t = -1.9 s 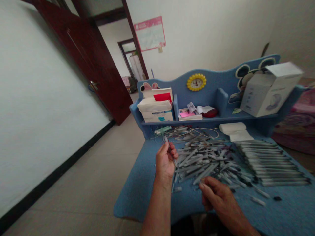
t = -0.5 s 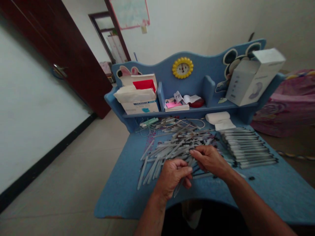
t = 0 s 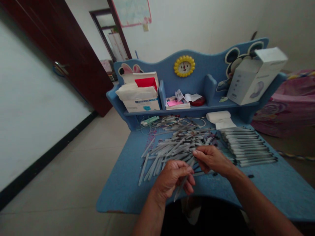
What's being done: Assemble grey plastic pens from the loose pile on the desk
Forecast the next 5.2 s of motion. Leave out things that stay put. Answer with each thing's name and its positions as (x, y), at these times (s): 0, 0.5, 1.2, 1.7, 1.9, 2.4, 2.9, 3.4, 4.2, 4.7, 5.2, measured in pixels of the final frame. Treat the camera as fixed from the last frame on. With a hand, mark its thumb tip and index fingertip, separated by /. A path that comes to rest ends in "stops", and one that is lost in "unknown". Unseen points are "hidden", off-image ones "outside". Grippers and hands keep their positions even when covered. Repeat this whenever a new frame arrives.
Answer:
grey plastic pen: (184, 180) (184, 180) (184, 182) (184, 184) (183, 185) (178, 185) (154, 180) (157, 162) hidden hidden hidden
left hand: (193, 170)/(193, 174) (191, 168)/(195, 174) (191, 170)/(194, 177) (190, 174)/(194, 181) (190, 174)/(194, 181) (186, 178)/(188, 185) (165, 169)/(164, 174) (164, 147)/(164, 150) (163, 126)/(161, 123) (164, 126)/(163, 124) (176, 162)/(177, 161)
right hand: (193, 153)/(201, 164) (194, 155)/(194, 159) (194, 156)/(196, 164) (198, 162)/(197, 161) (196, 165)/(196, 165) (202, 155)/(206, 158) (213, 144)/(215, 146) (212, 142)/(212, 143) (205, 143)/(204, 144) (202, 146)/(201, 148) (193, 137)/(199, 150)

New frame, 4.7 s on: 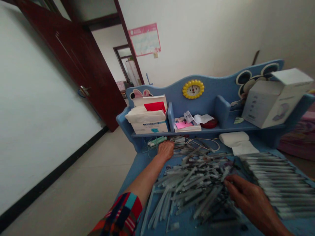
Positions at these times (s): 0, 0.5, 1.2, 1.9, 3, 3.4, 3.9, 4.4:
grey plastic pen: hidden (190, 200) outside outside outside outside outside (177, 234)
left hand: (174, 149)/(174, 146) (192, 206)/(194, 206) outside outside outside outside outside (183, 228)/(186, 235)
right hand: (225, 183)/(223, 183) (213, 174)/(223, 192) (230, 204)/(237, 218) (227, 201)/(228, 210) (229, 207)/(230, 211) (229, 215)/(224, 210) (235, 188)/(238, 192) (236, 181)/(236, 181)

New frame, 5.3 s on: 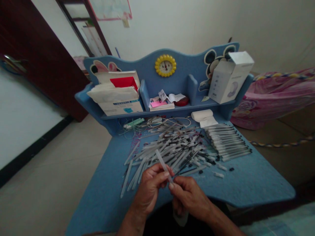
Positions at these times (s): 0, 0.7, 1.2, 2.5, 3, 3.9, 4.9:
grey plastic pen: (165, 168) (108, 148) hidden hidden hidden hidden hidden
grey plastic pen: hidden hidden hidden hidden (165, 170) (167, 185) (165, 192)
left hand: (169, 171)/(171, 171) (116, 134)/(120, 139) (175, 146)/(176, 147) (155, 136)/(155, 136) (166, 172)/(168, 170) (177, 177)/(176, 185) (175, 182)/(176, 195)
right hand: (168, 186)/(170, 198) (166, 192)/(173, 209) (198, 143)/(201, 147) (191, 144)/(192, 146) (180, 146)/(186, 158) (185, 160)/(188, 169) (186, 170)/(187, 170)

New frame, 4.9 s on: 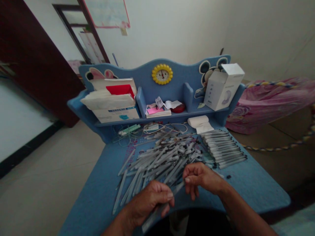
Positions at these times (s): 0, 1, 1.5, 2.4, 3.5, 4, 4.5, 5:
grey plastic pen: (163, 206) (148, 207) (141, 199) (155, 172) hidden hidden hidden hidden
left hand: (174, 195)/(174, 209) (158, 197)/(158, 209) (150, 184)/(151, 194) (152, 162)/(156, 164) (164, 157)/(164, 158) (160, 143)/(160, 144) (165, 139)/(165, 139) (165, 174)/(165, 177)
right hand: (185, 181)/(186, 180) (196, 158)/(198, 160) (194, 148)/(195, 149) (155, 189)/(159, 199) (188, 151)/(189, 151) (188, 148)/(190, 150) (188, 147)/(189, 148) (179, 159)/(186, 171)

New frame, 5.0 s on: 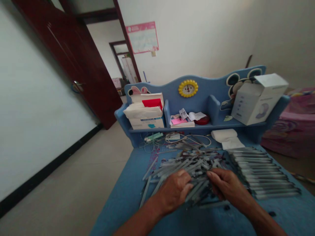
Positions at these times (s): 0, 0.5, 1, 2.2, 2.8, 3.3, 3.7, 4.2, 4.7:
grey plastic pen: (193, 183) (187, 197) (187, 199) (189, 205) (187, 205) (156, 193) (165, 186) (177, 171) (169, 173)
left hand: (191, 186)/(191, 189) (187, 202)/(186, 209) (186, 204)/(186, 212) (188, 209)/(191, 218) (188, 209)/(190, 218) (164, 196)/(163, 202) (170, 179)/(169, 178) (178, 168)/(179, 167) (165, 158)/(167, 161)
right hand: (206, 172)/(214, 189) (202, 185)/(210, 201) (200, 191)/(203, 197) (207, 194)/(210, 194) (203, 193)/(204, 199) (220, 162)/(223, 166) (219, 161)/(218, 163) (181, 190)/(185, 202) (175, 191)/(180, 210)

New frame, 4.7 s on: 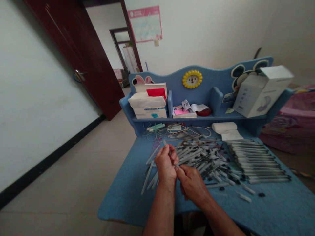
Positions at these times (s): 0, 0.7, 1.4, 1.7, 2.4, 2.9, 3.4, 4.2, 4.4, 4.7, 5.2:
grey plastic pen: hidden hidden hidden hidden (194, 174) (192, 180) (188, 178) (187, 175) (187, 175) (187, 175) (185, 168)
left hand: (167, 142)/(168, 146) (198, 152)/(199, 153) (187, 134)/(191, 133) (190, 134)/(192, 136) (191, 176)/(190, 182) (190, 184)/(189, 193) (186, 181)/(184, 193) (185, 177)/(182, 188) (185, 177)/(182, 187) (186, 178)/(183, 188) (183, 169)/(180, 179)
right hand: (175, 170)/(179, 185) (215, 154)/(217, 154) (202, 141)/(204, 142) (201, 140)/(202, 141) (204, 173)/(212, 184) (202, 176)/(213, 190) (201, 173)/(206, 185) (197, 168)/(201, 176) (197, 168)/(200, 175) (198, 169)/(200, 174) (196, 161)/(198, 165)

